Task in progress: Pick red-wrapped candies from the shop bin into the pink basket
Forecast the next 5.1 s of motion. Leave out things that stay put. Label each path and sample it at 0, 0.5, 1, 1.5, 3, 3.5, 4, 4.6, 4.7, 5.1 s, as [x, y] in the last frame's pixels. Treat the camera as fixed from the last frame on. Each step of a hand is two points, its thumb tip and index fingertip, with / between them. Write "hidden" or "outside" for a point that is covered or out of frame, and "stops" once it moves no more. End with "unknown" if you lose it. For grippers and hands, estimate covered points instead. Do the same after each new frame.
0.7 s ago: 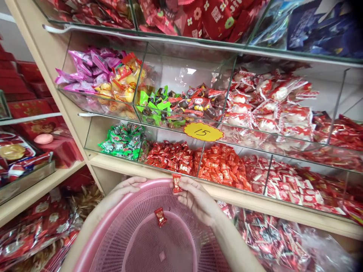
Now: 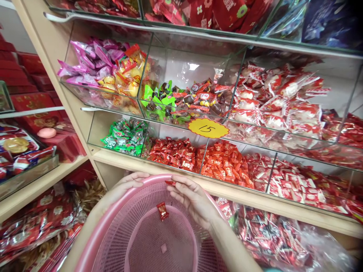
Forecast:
pink plastic basket: [163, 233] [163, 232] [161, 237] [160, 238] hidden hidden hidden [160, 241] [161, 241] [160, 235]
red-wrapped candy: [170, 183] [173, 184] [171, 203] [167, 207] [166, 213] stops
red-wrapped candy: hidden hidden hidden hidden hidden [173, 150] [173, 154] [167, 204] stops
right hand: [177, 185]/[175, 179] [173, 190]/[173, 175] [170, 206]/[166, 200] [171, 206]/[170, 204] [177, 152]/[172, 151] [173, 147]/[172, 149] [173, 153]/[174, 158] [168, 199]/[167, 206] [168, 200]/[166, 206] [166, 199]/[164, 202]

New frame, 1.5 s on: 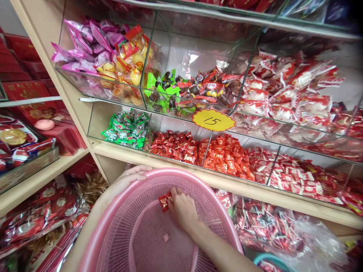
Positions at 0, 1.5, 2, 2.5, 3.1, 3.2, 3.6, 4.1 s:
red-wrapped candy: hidden hidden [176, 143] [177, 147] [169, 196] [169, 197] stops
right hand: [173, 198]/[172, 196] [179, 145]/[174, 144] [176, 140]/[174, 142] [177, 146]/[177, 150] [171, 191]/[169, 197] [171, 192]/[169, 197] [168, 191]/[167, 194] [170, 189]/[168, 189]

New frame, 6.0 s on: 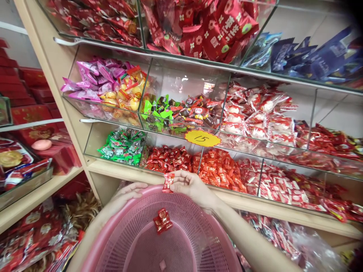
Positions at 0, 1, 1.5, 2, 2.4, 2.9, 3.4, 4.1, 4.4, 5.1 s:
pink plastic basket: [163, 239] [162, 244] [162, 244] [162, 244] [162, 244] [161, 246] [162, 243] stops
red-wrapped candy: [168, 183] [164, 199] [164, 202] [167, 202] [161, 209] [157, 214] [155, 215] [149, 224] stops
left hand: [142, 194]/[147, 187] [143, 195]/[148, 186] [143, 185]/[147, 187] [142, 195]/[148, 187] stops
right hand: [170, 189]/[169, 178] [167, 196]/[161, 193] [161, 210]/[161, 190] [164, 208]/[164, 199] [159, 216]/[157, 206] [156, 218]/[152, 218] [156, 218]/[152, 217] [168, 165]/[174, 165] [166, 171]/[171, 167] [167, 176]/[165, 176]

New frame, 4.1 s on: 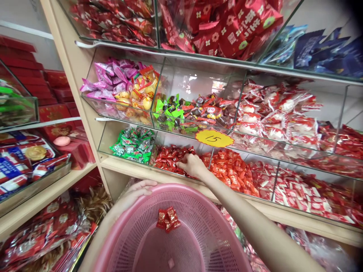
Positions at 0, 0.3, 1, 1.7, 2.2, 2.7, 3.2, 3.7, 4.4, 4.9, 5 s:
pink plastic basket: [170, 238] [169, 235] [170, 238] [169, 245] [169, 246] [169, 246] [169, 245] [170, 242] [170, 241] [170, 244] [170, 245]
red-wrapped candy: hidden hidden [173, 175] [170, 203] [172, 207] [165, 213] stops
red-wrapped candy: hidden hidden hidden hidden hidden hidden hidden hidden [174, 164] [172, 164] [168, 173]
right hand: [176, 163]/[182, 164] [174, 169]/[179, 166] [177, 174]/[175, 174] [170, 201]/[171, 200] [170, 215]/[170, 211] [166, 217]/[163, 213] [168, 212]/[164, 207] [176, 161]/[172, 161] [175, 161]/[174, 163] [176, 157]/[176, 160] [172, 166]/[173, 169]

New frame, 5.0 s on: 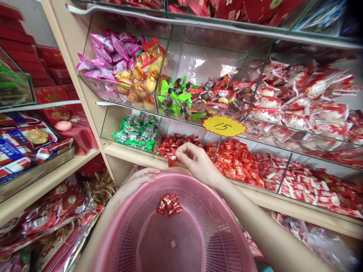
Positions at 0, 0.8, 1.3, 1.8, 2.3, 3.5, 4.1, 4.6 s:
pink plastic basket: [173, 229] [173, 232] [173, 232] [173, 232] [173, 225] [174, 215] [173, 219] [173, 227]
red-wrapped candy: [172, 161] [181, 219] [178, 204] [176, 203] [172, 207] [172, 199] stops
red-wrapped candy: hidden hidden hidden hidden hidden hidden [182, 148] [166, 191]
right hand: [177, 154]/[177, 158] [185, 209]/[185, 206] [183, 202]/[184, 200] [178, 205]/[180, 200] [173, 216]/[172, 208] [173, 156]/[175, 151] [182, 149]/[183, 147] [168, 193]/[163, 191]

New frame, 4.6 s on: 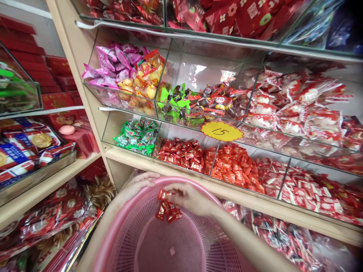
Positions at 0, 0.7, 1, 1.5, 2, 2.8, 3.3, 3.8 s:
red-wrapped candy: [165, 196] [158, 209] stops
red-wrapped candy: hidden hidden hidden hidden hidden [169, 172] [169, 203] [168, 202]
right hand: [167, 198]/[162, 195] [160, 209]/[157, 212] [160, 205]/[157, 207] [178, 156]/[175, 156] [176, 159]/[175, 158] [177, 173]/[178, 178] [172, 203]/[174, 210] [168, 205]/[173, 212]

